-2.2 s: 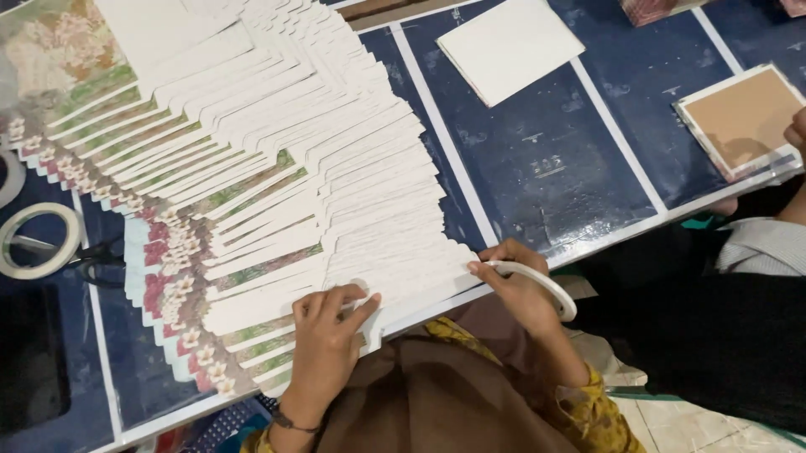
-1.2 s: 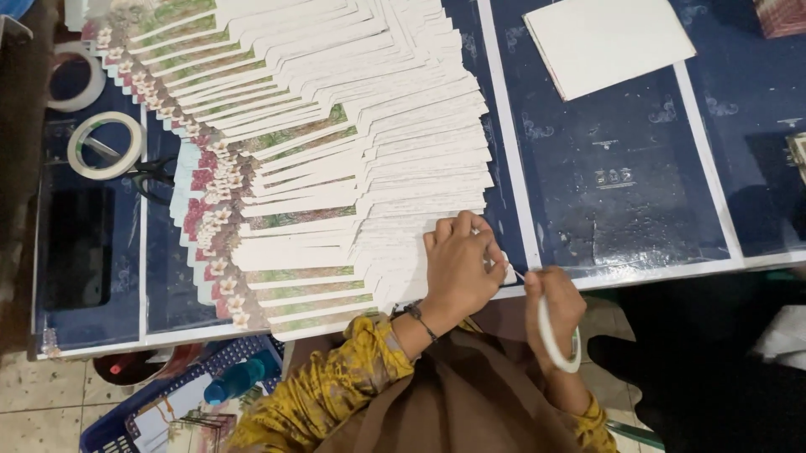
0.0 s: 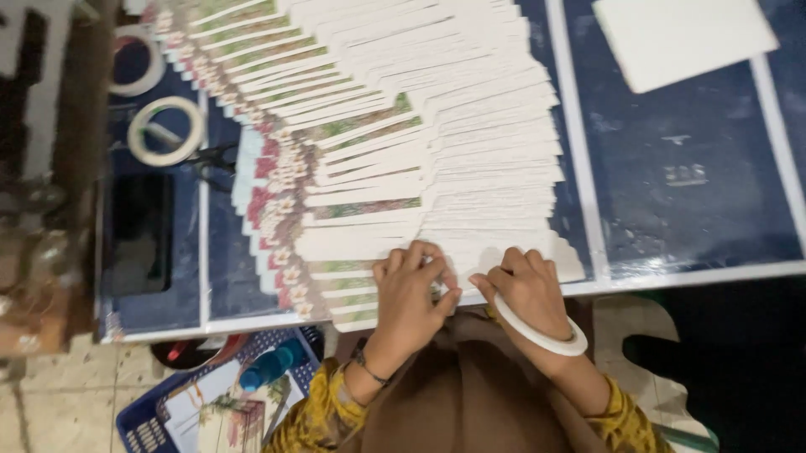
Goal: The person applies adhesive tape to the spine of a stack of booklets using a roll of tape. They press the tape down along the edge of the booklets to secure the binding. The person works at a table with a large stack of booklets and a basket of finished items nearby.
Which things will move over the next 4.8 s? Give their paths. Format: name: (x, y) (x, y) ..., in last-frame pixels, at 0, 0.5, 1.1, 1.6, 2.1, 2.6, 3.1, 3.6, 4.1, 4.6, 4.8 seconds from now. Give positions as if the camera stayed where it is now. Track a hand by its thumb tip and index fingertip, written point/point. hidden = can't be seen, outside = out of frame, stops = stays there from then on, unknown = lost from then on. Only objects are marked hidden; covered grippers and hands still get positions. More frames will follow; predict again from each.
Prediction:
thin white tape roll: (540, 327) (649, 310) (661, 310) (642, 324) (637, 328) (645, 330) (545, 314) (657, 308) (653, 312) (638, 302) (639, 303)
left hand: (458, 293)/(450, 291) (461, 291)/(478, 284) (435, 291)/(470, 276) (463, 304)/(468, 280) (560, 267)/(552, 267) (552, 254)/(553, 250) (457, 288)/(451, 285) (457, 294)/(454, 289) (482, 319)/(493, 287) (432, 293)/(478, 275) (440, 293)/(475, 269)
right hand: (481, 277)/(497, 293) (574, 268)/(598, 280) (593, 264)/(616, 274) (587, 263)/(588, 268) (593, 261)/(599, 259) (572, 276)/(572, 298) (477, 274)/(490, 301) (576, 270)/(593, 278) (581, 267)/(610, 285) (572, 264)/(594, 271) (575, 262)/(598, 275)

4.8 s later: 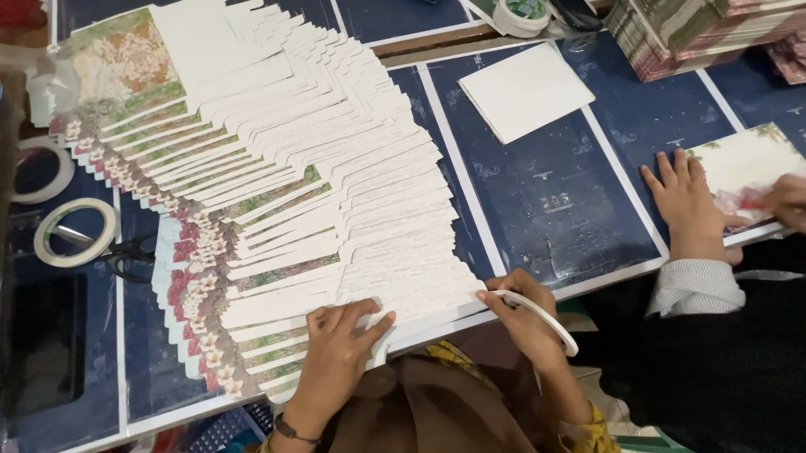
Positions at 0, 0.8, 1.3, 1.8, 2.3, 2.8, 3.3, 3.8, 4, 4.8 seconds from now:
thin white tape roll: (536, 320) (541, 346) (576, 340) (468, 342) (533, 332) (557, 323) (546, 324) (549, 334) (541, 339) (528, 344)
left hand: (371, 346)/(396, 317) (476, 297)/(470, 301) (461, 284)/(467, 280) (375, 338)/(371, 338) (388, 341)/(377, 342) (398, 352)/(412, 335) (363, 346)/(382, 337) (436, 356)/(429, 317) (466, 315)/(467, 307) (429, 291)/(431, 287)
right hand: (481, 294)/(501, 301) (499, 294)/(502, 306) (512, 299)/(518, 321) (401, 324)/(419, 348) (465, 309)/(485, 312) (484, 299)/(514, 303) (489, 298)/(508, 299) (494, 293)/(500, 299) (499, 289)/(500, 288) (458, 320)/(466, 338)

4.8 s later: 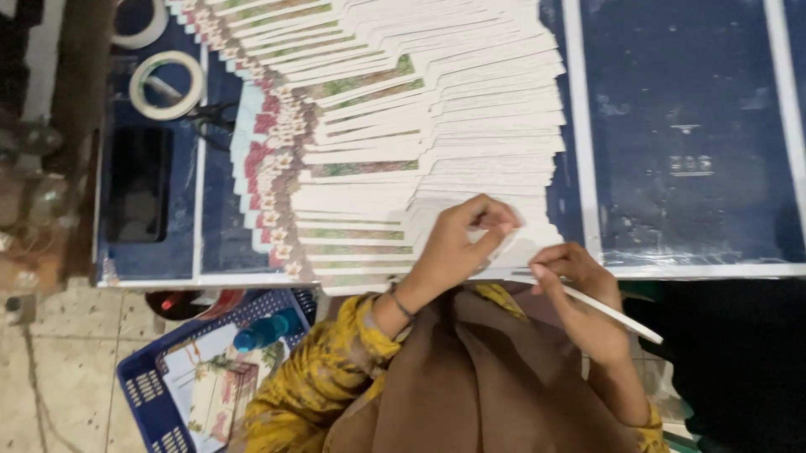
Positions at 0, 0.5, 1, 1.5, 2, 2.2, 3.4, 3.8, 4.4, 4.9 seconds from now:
thin white tape roll: (611, 313) (533, 293) (655, 293) (666, 291) (631, 297) (632, 306) (576, 304) (535, 294) (646, 298) (661, 297)
left hand: (512, 228)/(515, 224) (449, 264)/(441, 264) (449, 267)/(447, 266) (465, 288)/(474, 257) (426, 258)/(448, 256) (460, 282)/(463, 257) (460, 231)/(462, 226) (450, 266)/(438, 262) (449, 268)/(446, 266) (451, 273)/(472, 255)
right hand: (535, 267)/(537, 287) (470, 253)/(484, 277) (574, 254)/(590, 258) (585, 252)/(602, 263) (559, 247)/(582, 261) (578, 246)/(580, 257) (505, 261)/(511, 291) (468, 253)/(485, 281) (571, 254)/(587, 259) (589, 253)/(609, 262)

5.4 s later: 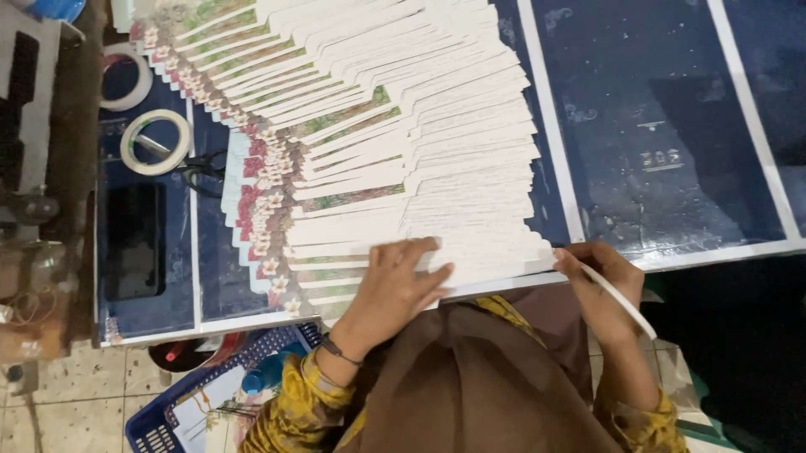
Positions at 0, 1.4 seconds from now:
thin white tape roll: (617, 299) (527, 299)
left hand: (443, 286)/(451, 268) (422, 276)/(420, 274)
right hand: (558, 253)/(562, 256) (459, 265)/(472, 285)

